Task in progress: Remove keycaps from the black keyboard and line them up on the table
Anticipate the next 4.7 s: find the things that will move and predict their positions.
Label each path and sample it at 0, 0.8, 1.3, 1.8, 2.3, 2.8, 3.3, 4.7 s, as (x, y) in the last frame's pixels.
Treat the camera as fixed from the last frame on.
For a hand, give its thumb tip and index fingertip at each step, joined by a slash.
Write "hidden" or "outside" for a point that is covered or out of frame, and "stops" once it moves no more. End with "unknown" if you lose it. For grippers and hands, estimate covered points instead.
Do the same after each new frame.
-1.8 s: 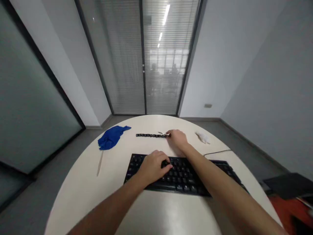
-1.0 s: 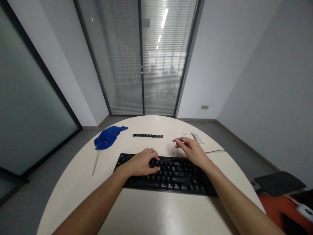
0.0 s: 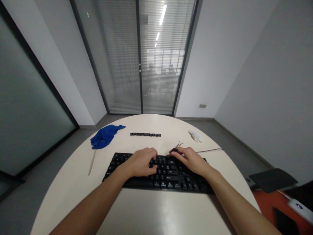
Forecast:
wire keycap puller with black handle: (175, 149) (173, 146) (170, 148) (171, 149) (170, 149) (170, 149) (170, 148) (171, 157)
left hand: (155, 167)/(157, 162) (161, 161)/(163, 158) (161, 161)/(161, 157) (161, 162)/(162, 156) (163, 163)/(165, 158) (163, 163)/(164, 159) (163, 164)/(165, 158) (161, 160)/(159, 155)
right hand: (172, 153)/(171, 157) (171, 149)/(168, 153) (167, 152)/(163, 154) (166, 153)/(163, 154) (166, 153)/(163, 151) (166, 154)/(162, 152) (166, 154)/(161, 154) (165, 159)/(163, 153)

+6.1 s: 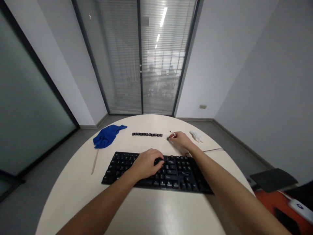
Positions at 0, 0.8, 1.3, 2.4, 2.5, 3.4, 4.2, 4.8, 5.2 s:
wire keycap puller with black handle: (175, 135) (169, 134) (168, 134) (179, 145) (179, 146) (176, 148) (173, 148) (175, 146) (171, 147)
right hand: (170, 139)/(170, 139) (166, 135)/(167, 135) (165, 134)/(166, 135) (170, 144)/(173, 145) (170, 146)/(174, 147) (168, 149)/(170, 150) (169, 152)/(168, 154) (169, 149)/(166, 147) (166, 151)/(163, 148)

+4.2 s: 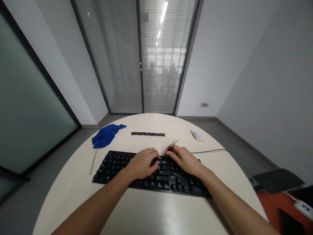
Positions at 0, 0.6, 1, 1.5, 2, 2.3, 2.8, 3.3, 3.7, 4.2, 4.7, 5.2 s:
wire keycap puller with black handle: (171, 148) (173, 146) (170, 148) (172, 149) (175, 159) (173, 160) (179, 153) (177, 140) (173, 135) (170, 134) (176, 130) (188, 147)
black keycap: hidden hidden hidden hidden (160, 157) (159, 158) (164, 151) (170, 141) (168, 136) stops
left hand: (158, 162)/(160, 160) (160, 160)/(160, 156) (159, 161)/(161, 158) (161, 163)/(163, 160) (159, 161)/(160, 157) (159, 159)/(159, 157) (159, 160)/(160, 154) (159, 160)/(160, 155) (158, 160)/(161, 153) (158, 160)/(161, 153) (159, 161)/(161, 155) (160, 161)/(161, 157)
right hand: (167, 152)/(166, 154) (167, 149)/(164, 147) (164, 151)/(162, 148) (166, 150)/(163, 148) (164, 158)/(162, 156) (163, 161)/(161, 158) (167, 152)/(166, 151) (173, 141)/(173, 141) (170, 135)/(171, 136) (168, 134)/(168, 134) (171, 127)/(172, 128) (176, 145)/(181, 150)

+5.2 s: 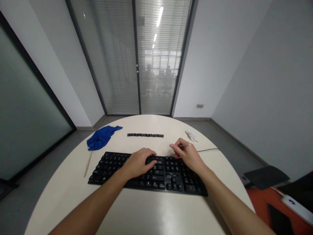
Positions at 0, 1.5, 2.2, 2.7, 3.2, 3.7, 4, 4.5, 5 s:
wire keycap puller with black handle: (181, 146) (178, 148) (177, 148) (174, 151) (171, 150) (171, 148) (172, 147) (167, 149) (166, 151)
left hand: (156, 161)/(157, 157) (155, 161)/(157, 157) (155, 160)/(157, 158) (155, 160)/(156, 158) (155, 160)/(156, 158) (155, 160)/(156, 159) (155, 159)/(156, 158) (158, 165)/(157, 161) (159, 167)/(160, 165)
right hand: (171, 145)/(175, 150) (169, 149)/(172, 153) (169, 149)/(171, 153) (167, 153)/(168, 155) (168, 153)/(167, 154) (168, 152)/(169, 153) (167, 150)/(168, 151) (162, 153)/(160, 146) (161, 154)/(161, 146)

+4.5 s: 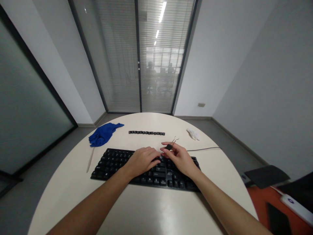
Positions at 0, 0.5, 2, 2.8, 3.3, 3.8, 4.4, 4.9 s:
wire keycap puller with black handle: (169, 147) (167, 148) (184, 140) (174, 132) (173, 131) (181, 126) (181, 144) (179, 149)
black keycap: hidden (161, 155) (174, 142) (168, 135) stops
right hand: (164, 150)/(162, 144) (163, 151)/(163, 143) (176, 143)/(176, 142) (170, 135)/(170, 135) (168, 133)/(169, 133) (178, 123)/(173, 131) (173, 141)/(176, 147) (170, 153)/(171, 154)

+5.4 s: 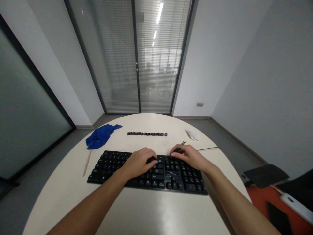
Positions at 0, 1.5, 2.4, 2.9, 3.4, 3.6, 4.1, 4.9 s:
wire keycap puller with black handle: (178, 149) (167, 150) (175, 153) (170, 159) (176, 151) (183, 145) (176, 136) (172, 134)
black keycap: hidden hidden hidden (158, 158) (165, 148) (174, 143) (172, 138) (169, 135)
right hand: (172, 154)/(171, 155) (160, 154)/(159, 150) (166, 150)/(163, 152) (160, 159)/(158, 159) (168, 149)/(168, 149) (175, 142)/(176, 144) (173, 136)/(174, 137) (170, 134)/(171, 134)

